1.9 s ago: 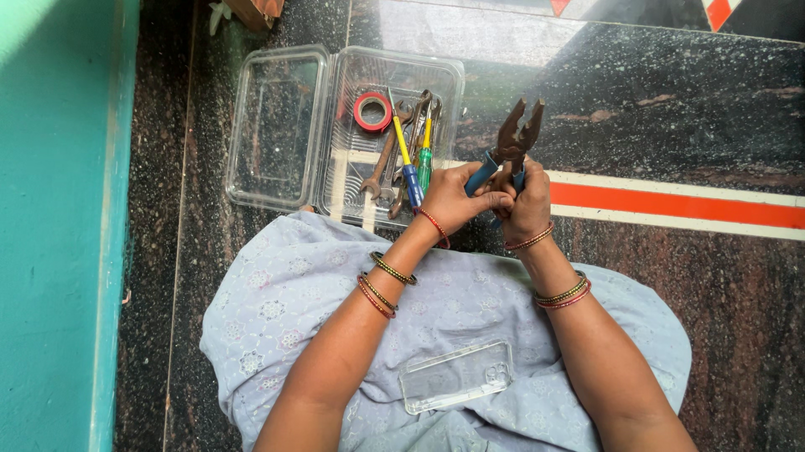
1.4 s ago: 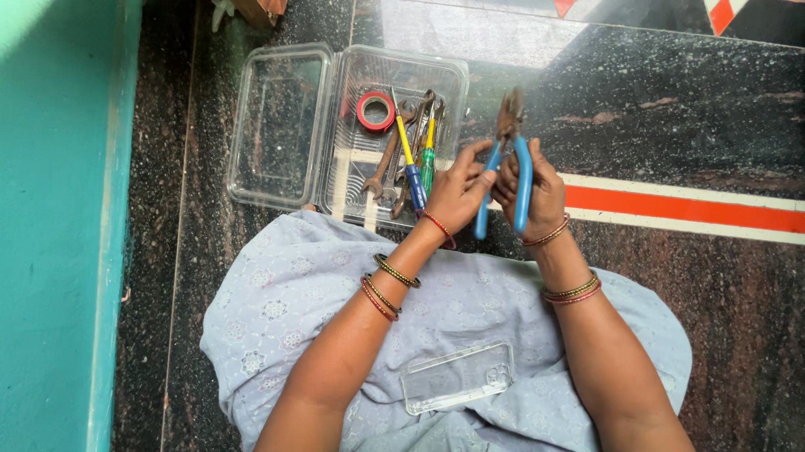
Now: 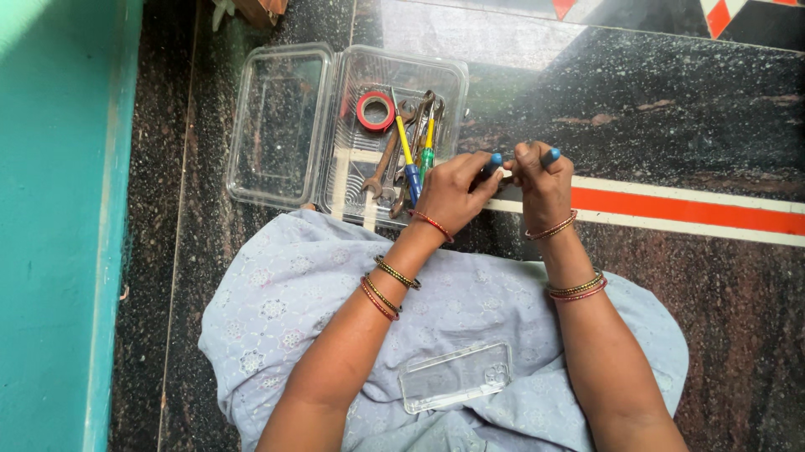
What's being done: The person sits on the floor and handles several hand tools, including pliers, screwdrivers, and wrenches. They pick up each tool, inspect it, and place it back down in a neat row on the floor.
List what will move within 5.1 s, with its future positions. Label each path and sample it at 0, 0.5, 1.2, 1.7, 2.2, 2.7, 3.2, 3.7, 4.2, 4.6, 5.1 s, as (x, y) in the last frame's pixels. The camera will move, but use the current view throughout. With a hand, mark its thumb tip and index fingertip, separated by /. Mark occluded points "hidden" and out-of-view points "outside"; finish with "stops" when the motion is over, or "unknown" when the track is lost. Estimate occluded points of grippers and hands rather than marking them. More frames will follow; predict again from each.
blue-handled pliers: (518, 166) (523, 167) (529, 186) (529, 186) (527, 185) (511, 164) (526, 166) (516, 175) (511, 168) stops
left hand: (498, 175)/(491, 158) (507, 181)/(496, 159) (510, 195)/(511, 174) (495, 187)/(503, 167) (501, 192)/(506, 173) (504, 200)/(516, 184) (510, 196)/(498, 183) (487, 187)/(483, 200) (475, 168)/(473, 205) stops
right hand: (522, 144)/(525, 173) (524, 148)/(530, 168) (555, 149)/(546, 188) (571, 143)/(557, 188) (551, 152)/(543, 189) (519, 146)/(509, 143) (534, 170)/(531, 161) (544, 191)/(516, 203) (533, 183)/(511, 201) (533, 180)/(512, 201) (535, 176)/(515, 200)

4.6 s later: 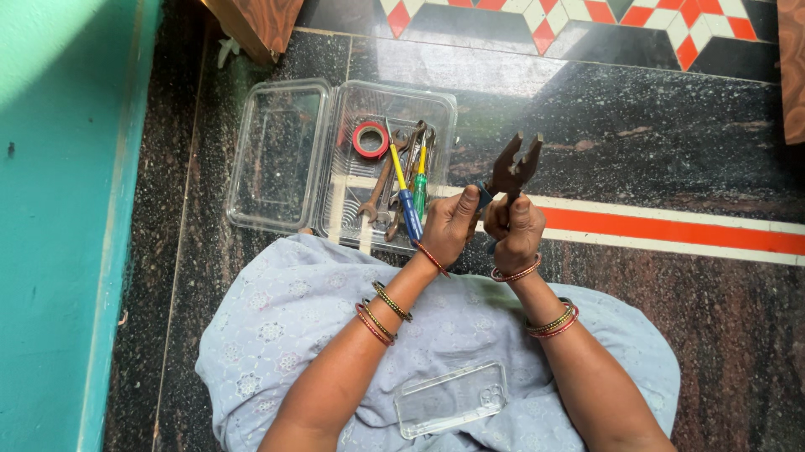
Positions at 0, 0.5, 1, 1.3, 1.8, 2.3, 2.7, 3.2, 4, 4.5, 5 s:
right hand: (524, 203)/(505, 223) (526, 199)/(508, 222) (527, 198)/(507, 222) (528, 197)/(507, 221) (530, 197)/(508, 221) (530, 197)/(509, 220) (529, 197)/(508, 218) (529, 197)/(507, 218) (530, 197)/(507, 219) (529, 197)/(507, 218) (511, 191)/(490, 219)

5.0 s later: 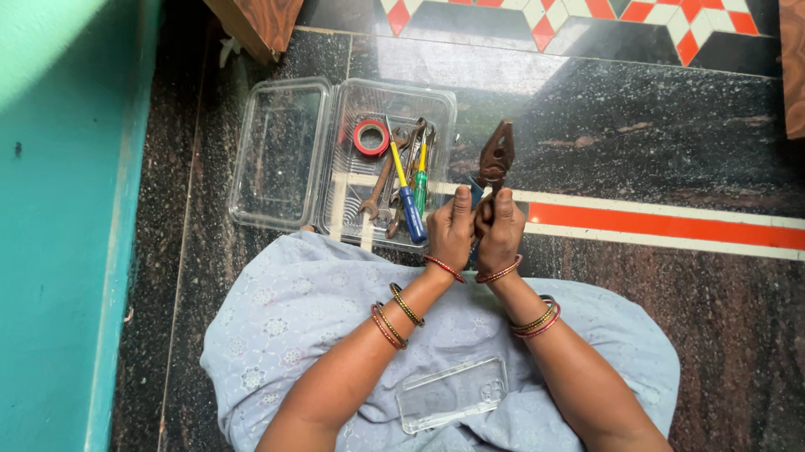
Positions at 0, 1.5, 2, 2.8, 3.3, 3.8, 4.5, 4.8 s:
blue-handled pliers: (489, 183) (503, 196) stops
blue and yellow screwdriver: (401, 178) (429, 146) (463, 140) (522, 157) (515, 150) (513, 151) (480, 132) (457, 169)
left hand: (462, 189)/(471, 223) (444, 182)/(423, 148) (475, 185)/(468, 158) (503, 221)/(489, 207) (502, 219)/(488, 206) (502, 220)/(488, 205) (497, 198)/(476, 174) (423, 150)/(409, 135)
right hand: (509, 193)/(488, 220) (501, 165)/(511, 172) (461, 203)/(464, 188) (467, 217)/(473, 203) (475, 215)/(476, 191) (470, 217)/(476, 191) (476, 187)/(487, 178) (484, 189)/(481, 167)

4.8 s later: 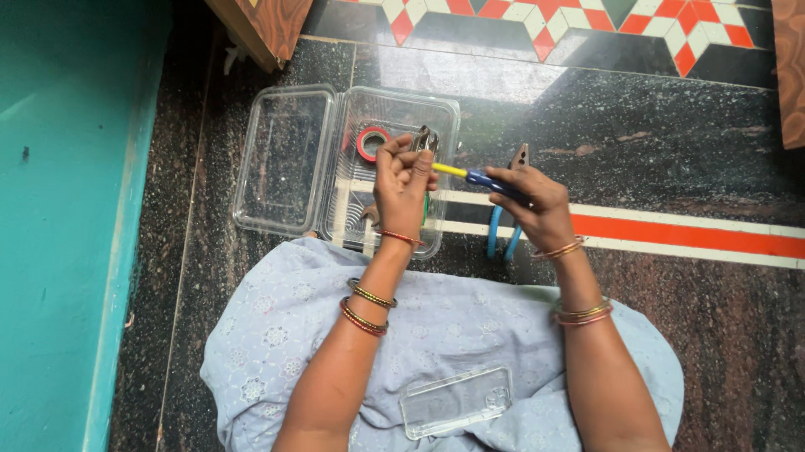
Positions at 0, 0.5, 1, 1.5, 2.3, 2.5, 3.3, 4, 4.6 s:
blue and yellow screwdriver: (463, 173) (556, 163) (556, 163) (548, 167) (546, 167) (547, 167) (533, 164) (530, 166) (527, 170)
left hand: (428, 154)/(414, 140) (456, 175)/(460, 157) (448, 171)/(448, 158) (439, 166)/(437, 155) (436, 164)/(433, 153) (437, 165)/(434, 154) (437, 168)/(428, 150) (440, 168)/(430, 149) (444, 173)/(433, 155)
right hand: (488, 194)/(486, 172) (675, 154)/(638, 145) (680, 150)/(635, 150) (668, 167)/(644, 150) (668, 177)/(643, 156) (668, 171)/(641, 159) (614, 179)/(622, 162) (602, 175)/(621, 171) (600, 179)/(605, 147)

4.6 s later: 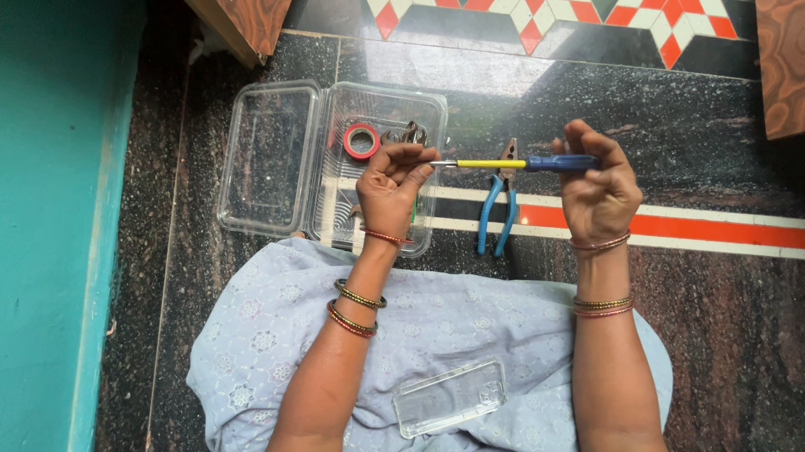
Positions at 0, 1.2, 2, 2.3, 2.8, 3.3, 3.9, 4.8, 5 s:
blue and yellow screwdriver: (513, 163) (524, 167) (482, 193) stops
green and yellow tester screwdriver: (414, 207) (414, 207) (414, 207) (413, 187) (422, 150) (475, 177) (490, 163) stops
left hand: (430, 167)/(419, 149) (457, 198)/(465, 186) (412, 169)/(405, 161) (421, 203)/(407, 190) (415, 176)/(406, 161) (453, 185)/(456, 165) (446, 172)/(443, 146) stops
right hand: (586, 172)/(591, 139) (582, 143)/(585, 136) (478, 199)/(498, 180) (476, 202)/(491, 173) (486, 184)/(495, 170) (516, 161)/(509, 164) (542, 165)/(535, 156) (539, 159)/(532, 162) (540, 158)/(532, 164)

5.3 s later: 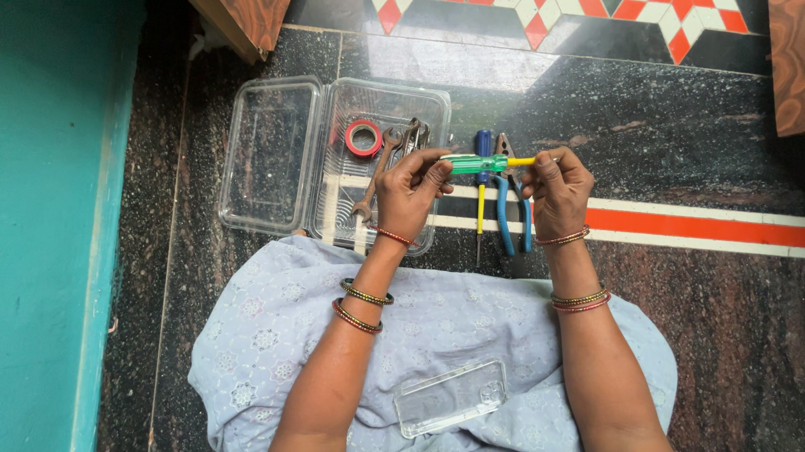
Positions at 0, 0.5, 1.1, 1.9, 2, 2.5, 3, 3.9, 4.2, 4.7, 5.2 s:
green and yellow tester screwdriver: (494, 163) (497, 167) (489, 158) (477, 164) (477, 164) (476, 167) (474, 170) (504, 166) (490, 179) (481, 180) (476, 188)
left hand: (450, 165)/(450, 151) (449, 162)/(450, 170) (447, 163)/(443, 144) (449, 170)/(441, 144) (450, 169)/(442, 144) (449, 172)/(445, 146) (442, 182)/(446, 148) (388, 156)/(388, 140) (403, 150)/(403, 136) (411, 180)/(411, 174) (407, 194)/(404, 192)
right hand: (544, 154)/(535, 164) (548, 153)/(538, 174) (534, 158)/(531, 163) (516, 170)/(518, 163) (515, 171)/(518, 164) (511, 171)/(515, 164) (512, 168)/(514, 161) (511, 178)/(513, 177) (486, 216)/(487, 205) (489, 208)/(488, 208) (484, 217)/(485, 212)

